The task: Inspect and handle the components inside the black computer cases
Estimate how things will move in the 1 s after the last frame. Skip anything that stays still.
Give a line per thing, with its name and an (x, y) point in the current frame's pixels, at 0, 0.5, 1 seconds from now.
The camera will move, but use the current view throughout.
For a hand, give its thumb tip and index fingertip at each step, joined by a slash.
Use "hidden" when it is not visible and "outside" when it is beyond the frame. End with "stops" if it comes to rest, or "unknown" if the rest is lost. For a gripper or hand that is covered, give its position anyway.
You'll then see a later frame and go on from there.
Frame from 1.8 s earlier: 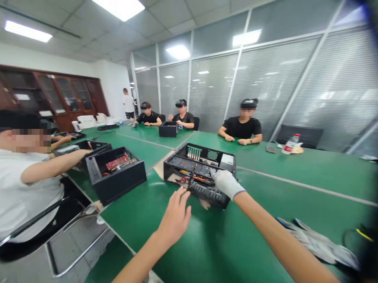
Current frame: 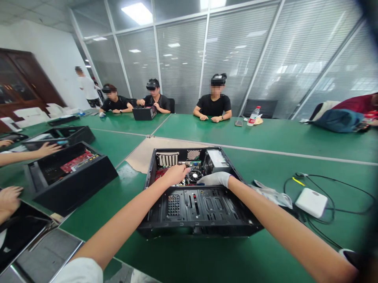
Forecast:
left hand: (190, 169)/(186, 174) (185, 166)/(190, 161) (188, 162)/(190, 161)

